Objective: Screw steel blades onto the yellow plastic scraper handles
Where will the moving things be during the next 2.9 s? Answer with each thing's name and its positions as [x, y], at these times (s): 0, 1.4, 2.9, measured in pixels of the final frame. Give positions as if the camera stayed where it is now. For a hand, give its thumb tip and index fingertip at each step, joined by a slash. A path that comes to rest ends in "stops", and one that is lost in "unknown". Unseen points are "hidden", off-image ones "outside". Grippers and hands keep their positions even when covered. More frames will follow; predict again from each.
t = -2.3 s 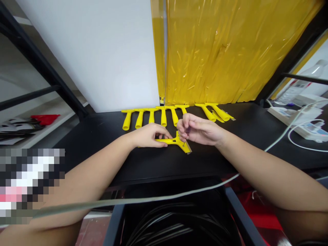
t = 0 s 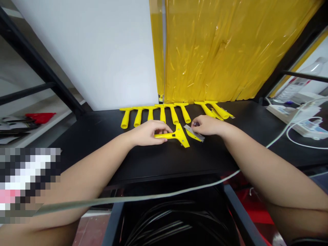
yellow plastic scraper handle: [174, 135] [174, 134] [170, 125]
small purple screwdriver: [197, 124] [189, 123] [190, 122]
left hand: [166, 140]/[172, 135] [167, 138]/[174, 133] [165, 131]/[170, 124]
right hand: [192, 131]/[193, 132] [178, 129]/[180, 128] [178, 132]/[180, 127]

